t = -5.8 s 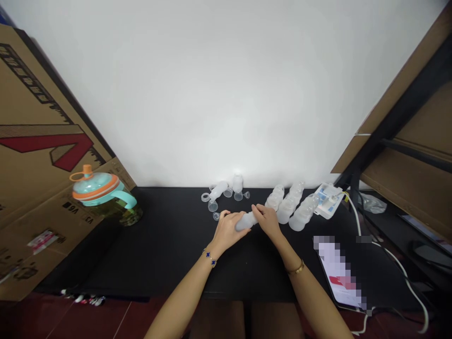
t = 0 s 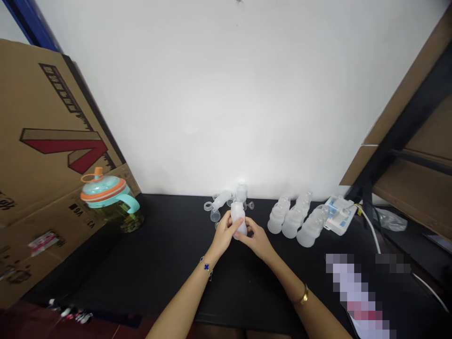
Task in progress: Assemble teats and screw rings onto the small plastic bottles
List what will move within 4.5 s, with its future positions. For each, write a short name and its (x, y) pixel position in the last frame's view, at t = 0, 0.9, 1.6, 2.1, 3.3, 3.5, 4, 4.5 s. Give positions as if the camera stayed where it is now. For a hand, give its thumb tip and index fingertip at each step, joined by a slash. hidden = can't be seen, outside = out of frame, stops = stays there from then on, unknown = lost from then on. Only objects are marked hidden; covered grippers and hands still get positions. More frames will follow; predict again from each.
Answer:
small frosted plastic bottle with teat: (239, 218) (248, 217) (245, 221) (246, 220) (242, 221) stops
left hand: (242, 219)/(242, 215) (218, 208)/(215, 202) (210, 202)/(213, 206) (213, 205)/(213, 205) (223, 208)/(223, 213) (223, 207)/(222, 215) (218, 205)/(222, 212) (218, 205)/(222, 214)
right hand: (236, 234)/(236, 222) (247, 220)/(244, 214) (246, 226)/(248, 216) (250, 225)/(248, 214) (250, 228)/(245, 215) stops

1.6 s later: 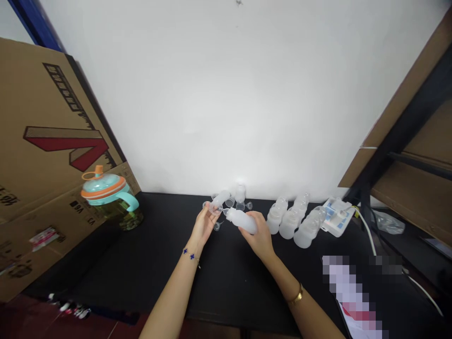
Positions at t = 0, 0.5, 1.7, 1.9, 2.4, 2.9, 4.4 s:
left hand: (209, 201)/(211, 205) (211, 204)/(212, 204) (221, 207)/(222, 212) stops

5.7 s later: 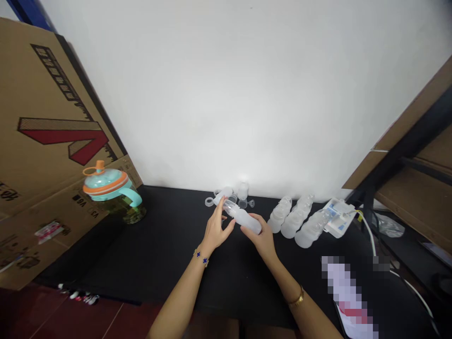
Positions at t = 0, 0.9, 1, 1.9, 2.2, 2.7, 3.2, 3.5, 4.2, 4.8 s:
small frosted plastic bottle with teat: (247, 221) (242, 223) (242, 224) (242, 225) (242, 226) (244, 231) (247, 232) (247, 232) (246, 231) (245, 236)
left hand: (234, 219)/(224, 196) (228, 219)/(225, 199) (228, 218)/(226, 199) (229, 224)/(232, 205) stops
right hand: (243, 226)/(247, 217) (240, 230)/(242, 218) (240, 230)/(242, 218) (238, 232)/(241, 220) (238, 233)/(241, 221) (241, 226)/(237, 226) (242, 225)/(237, 233) (242, 225)/(237, 233) (241, 225)/(239, 230) (239, 229)/(238, 235)

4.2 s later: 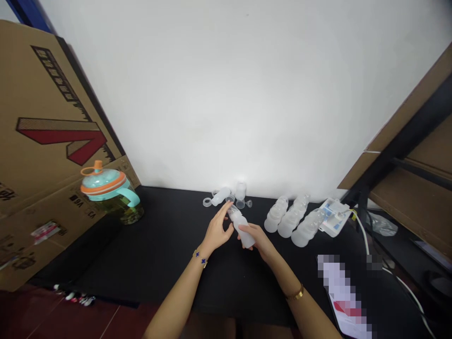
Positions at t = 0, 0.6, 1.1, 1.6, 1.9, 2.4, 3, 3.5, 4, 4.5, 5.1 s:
right hand: (238, 225)/(237, 230) (237, 228)/(235, 234) (237, 228)/(236, 236) (234, 233)/(236, 220) (243, 229)/(241, 213) (246, 229)/(239, 214) (243, 221)/(233, 227) (245, 220)/(232, 230) (236, 226)/(234, 230) (235, 230)/(234, 219) (234, 233)/(238, 219)

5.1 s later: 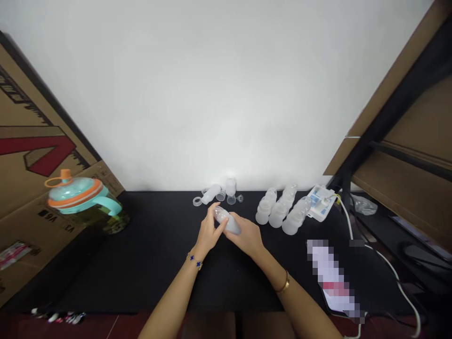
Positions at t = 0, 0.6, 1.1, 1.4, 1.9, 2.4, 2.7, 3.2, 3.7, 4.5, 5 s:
small frosted plastic bottle with teat: (230, 222) (236, 220) (266, 219) (273, 223) (265, 229) (268, 228) (268, 227) (271, 223) stops
clear plastic bottle cap: (220, 214) (234, 209) (280, 210) (283, 215) (274, 215) (276, 214) stops
left hand: (225, 218)/(219, 203) (229, 224)/(220, 201) (231, 223)/(226, 204) (231, 223)/(229, 207) (231, 223)/(231, 211) (232, 222)/(232, 211) (232, 221)/(233, 219) (228, 234)/(227, 239) (226, 234)/(226, 242) (218, 215)/(214, 205) (224, 214)/(211, 201)
right hand: (226, 230)/(229, 215) (232, 227)/(234, 203) (266, 213)/(283, 202) (274, 211)/(278, 210) (263, 207)/(269, 214) (264, 207)/(263, 208) (262, 208)/(264, 208) (236, 236)/(235, 239) (235, 236)/(236, 241) (231, 222)/(229, 217) (234, 212)/(237, 202)

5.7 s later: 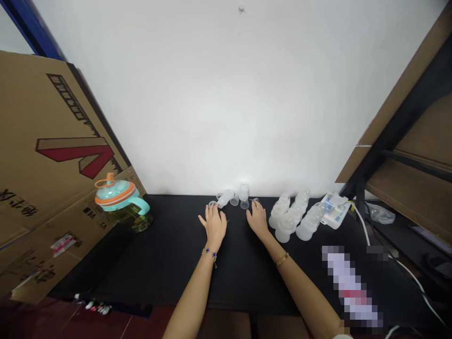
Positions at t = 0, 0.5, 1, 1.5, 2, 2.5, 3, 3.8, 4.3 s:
white plastic screw ring: (213, 203) (213, 205) (214, 213) (236, 210) (231, 210) (229, 212) (231, 214) (234, 213) (237, 214)
clear silicone teat: (255, 201) (254, 204) (254, 207) (252, 213) (253, 216) stops
left hand: (220, 213)/(221, 204) (217, 212)/(213, 206) (215, 215)/(216, 216) (234, 213)/(234, 204) (227, 209)/(231, 206) (225, 208)/(235, 210) (227, 207)/(237, 213) (230, 209)/(238, 210) (241, 217)/(232, 208)
right hand: (249, 210)/(251, 202) (247, 220)/(248, 206) (250, 223)/(249, 210) (256, 219)/(252, 212) (255, 221)/(257, 217) (255, 219)/(253, 212) stops

